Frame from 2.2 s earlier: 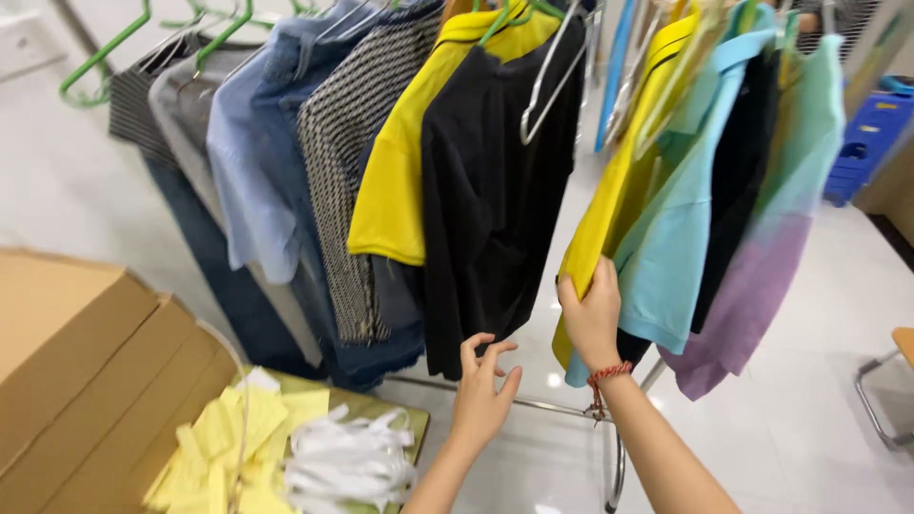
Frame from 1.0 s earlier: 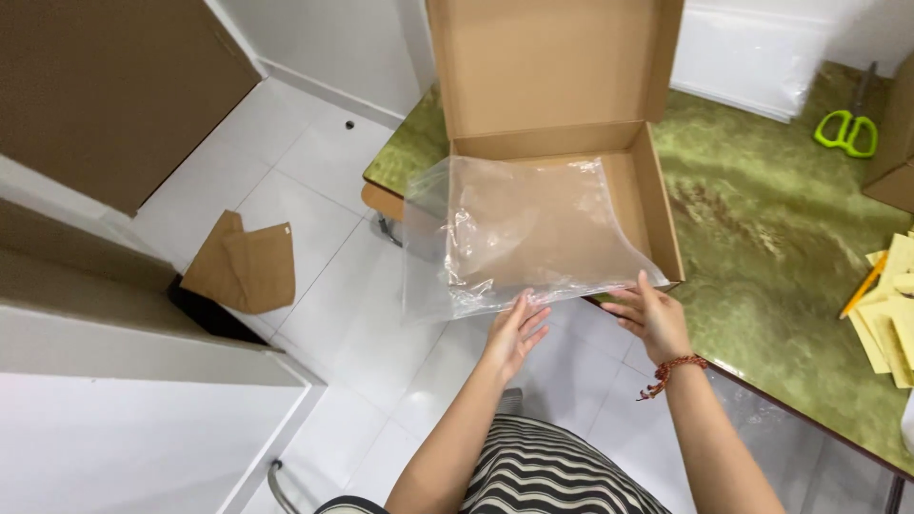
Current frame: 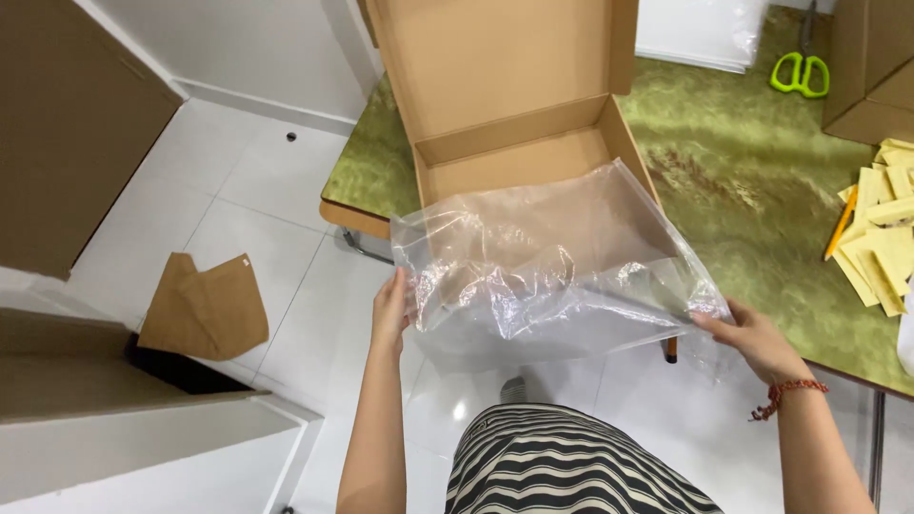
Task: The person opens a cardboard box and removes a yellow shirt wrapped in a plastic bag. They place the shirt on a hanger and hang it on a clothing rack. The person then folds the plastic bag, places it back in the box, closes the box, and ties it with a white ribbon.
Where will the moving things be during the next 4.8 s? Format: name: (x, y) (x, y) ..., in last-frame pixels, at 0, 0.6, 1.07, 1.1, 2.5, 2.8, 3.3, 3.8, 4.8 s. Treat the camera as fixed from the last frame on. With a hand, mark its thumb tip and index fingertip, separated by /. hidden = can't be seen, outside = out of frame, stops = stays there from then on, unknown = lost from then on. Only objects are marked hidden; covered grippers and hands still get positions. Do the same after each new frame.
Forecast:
clear plastic bag: (550, 268) (557, 254) (546, 253) (547, 251) (567, 233) (547, 216) (538, 249) (604, 249) (616, 211)
left hand: (400, 270)/(411, 272) (413, 245)/(411, 253) (412, 213)/(421, 218) (415, 211)/(424, 218) (564, 181)/(560, 186) (506, 139)/(505, 147) (475, 153)/(480, 152) (510, 209)/(498, 151) (493, 120)/(512, 101)
right hand: (695, 316)/(691, 300) (709, 291)/(703, 300) (687, 206)/(684, 207) (686, 198)/(680, 200) (733, 147)/(721, 154) (726, 201)/(717, 201) (613, 282)/(603, 283) (752, 234)/(733, 217) (773, 204)/(767, 184)

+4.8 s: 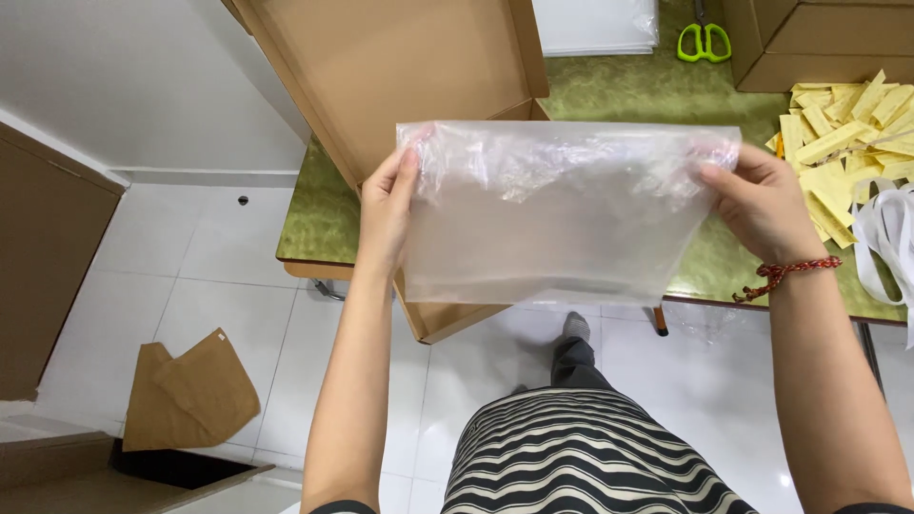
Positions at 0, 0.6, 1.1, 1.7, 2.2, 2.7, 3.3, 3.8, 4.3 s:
clear plastic bag: (560, 210) (533, 262) (534, 265) (544, 240) (637, 194) outside outside outside outside
plain cardboard box: (428, 107) (428, 107) (428, 107) (428, 107) (428, 107) (428, 107) (428, 107) (441, 128) (455, 147)
left hand: (413, 153)/(430, 130) (423, 208)/(428, 205) (438, 243)/(416, 220) (454, 265)/(450, 254) (535, 190)/(514, 214) (602, 29)/outside (574, 111)/(577, 102) (566, 140)/(573, 134) (397, 247)/(402, 228)
right hand: (700, 172)/(691, 155) (634, 229)/(627, 237) (646, 253)/(636, 253) (630, 275)/(649, 245) (724, 249)/(722, 243) (722, 103)/(727, 77) (641, 45)/(645, 48) (640, 40)/(654, 38) outside

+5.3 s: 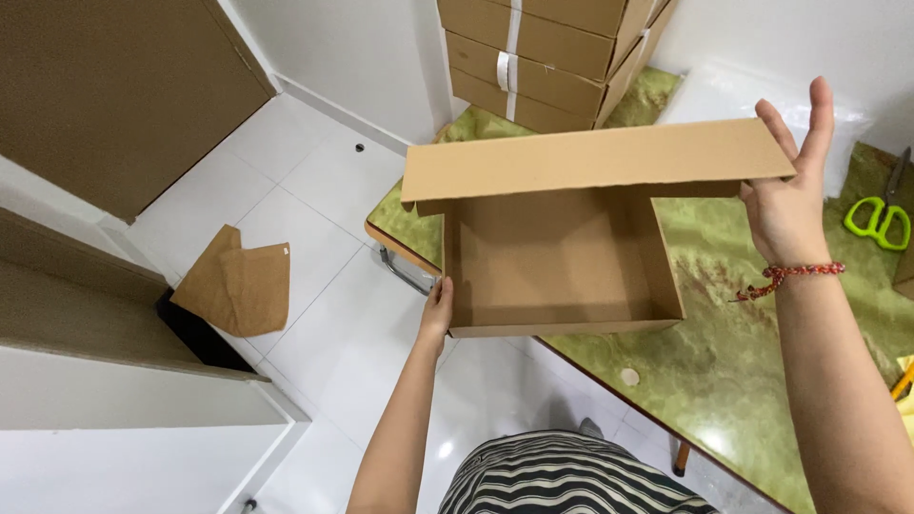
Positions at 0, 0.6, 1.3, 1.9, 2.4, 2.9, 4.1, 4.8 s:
plain cardboard box: (564, 221) (553, 263) (556, 264) (585, 233) (607, 214) (624, 221) (625, 256) (630, 253)
left hand: (447, 278)/(442, 279) (421, 308)/(438, 305) (453, 287)/(440, 281) (388, 214)/(429, 205) (362, 179)/(420, 162) (412, 163)/(447, 147) (456, 267)/(445, 219) (498, 263)/(494, 267)
right hand: (743, 172)/(820, 88) (681, 371)/(694, 328) (691, 270)/(675, 268) (752, 232)/(738, 207) (887, 256)/(828, 185) outside/(843, 193) (866, 293)/(811, 293) (757, 324)/(764, 336)

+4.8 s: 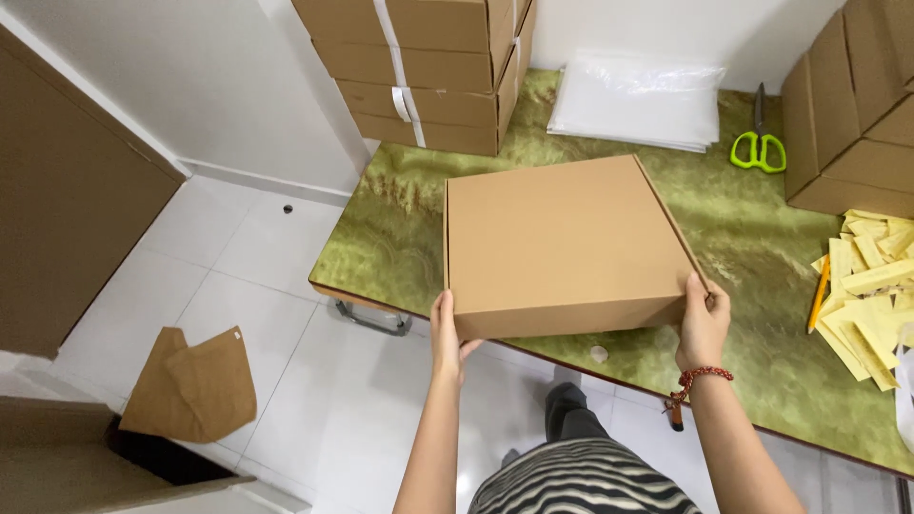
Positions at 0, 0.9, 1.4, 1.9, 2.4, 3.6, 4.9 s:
plain cardboard box: (564, 243) outside outside outside outside (865, 49) (865, 49)
left hand: (447, 288)/(446, 292) (640, 171)/(632, 147) outside outside outside outside (578, 269)/(573, 258)
right hand: (691, 273)/(701, 281) outside outside outside outside outside (618, 248)/(601, 249)

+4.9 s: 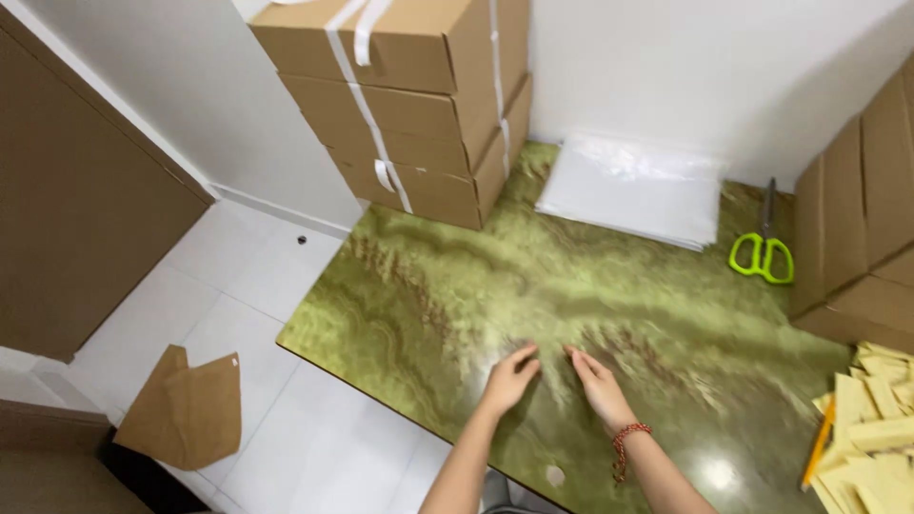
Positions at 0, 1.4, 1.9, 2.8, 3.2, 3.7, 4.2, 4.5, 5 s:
cardboard box tied with white ribbon: (378, 31) (421, 9) (444, 63) (496, 277) (499, 331) (493, 327) stops
yellow paper note: outside outside outside outside outside outside (522, 308) (525, 308) (562, 310)
left hand: (538, 362)/(537, 347) (369, 210)/(385, 194) (341, 211)/(354, 198) (352, 278)/(361, 257) (394, 320)/(396, 312) (425, 307)/(414, 283) (481, 317)/(481, 301) (479, 317)/(480, 303) (481, 312)/(476, 287)
right hand: (572, 353)/(560, 347) (427, 13)/(473, 47) (532, 95)/(533, 95) (610, 255)/(590, 264) (549, 310)/(571, 324) (561, 315)/(575, 293) (539, 317)/(549, 299) (537, 315)/(544, 290) (577, 317)/(590, 293)

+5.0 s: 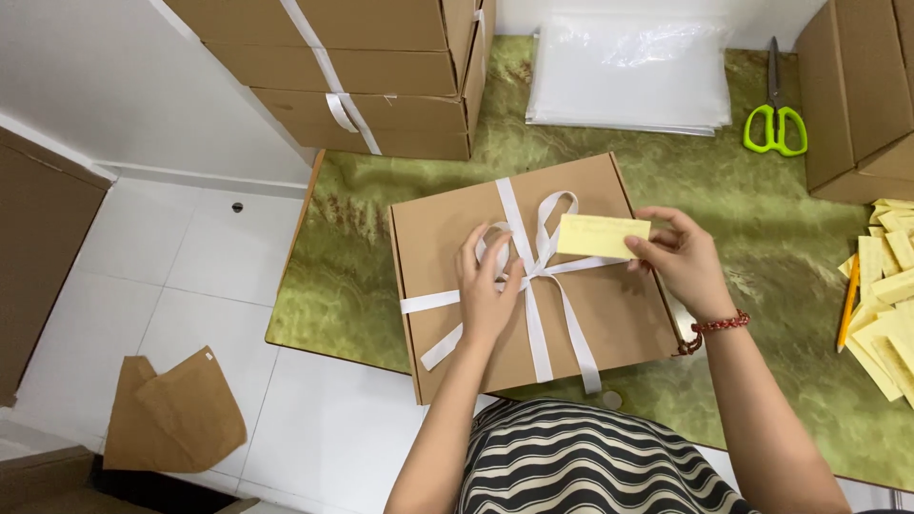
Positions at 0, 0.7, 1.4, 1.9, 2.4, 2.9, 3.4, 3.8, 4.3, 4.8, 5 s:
yellow paper note: (603, 237) (581, 267) (572, 262) (565, 260) (566, 265) (560, 281) (569, 282) (614, 279) (774, 341) (911, 374) outside
left hand: (520, 262)/(509, 234) (583, 284)/(575, 234) (574, 275)/(569, 249) (551, 261)/(550, 246) (550, 261)/(552, 257) (555, 275)/(557, 269) (559, 275)/(557, 278) (584, 273)/(582, 274) (738, 321)/(735, 323) (823, 368)/(815, 348) (798, 350)/(796, 336)
right hand: (630, 243)/(638, 212) (595, 255)/(596, 234) (581, 269)/(582, 240) (581, 260)/(580, 243) (579, 263)/(576, 253) (562, 276)/(558, 273) (580, 278)/(573, 273) (623, 276)/(629, 275) (797, 348)/(801, 357) outside outside

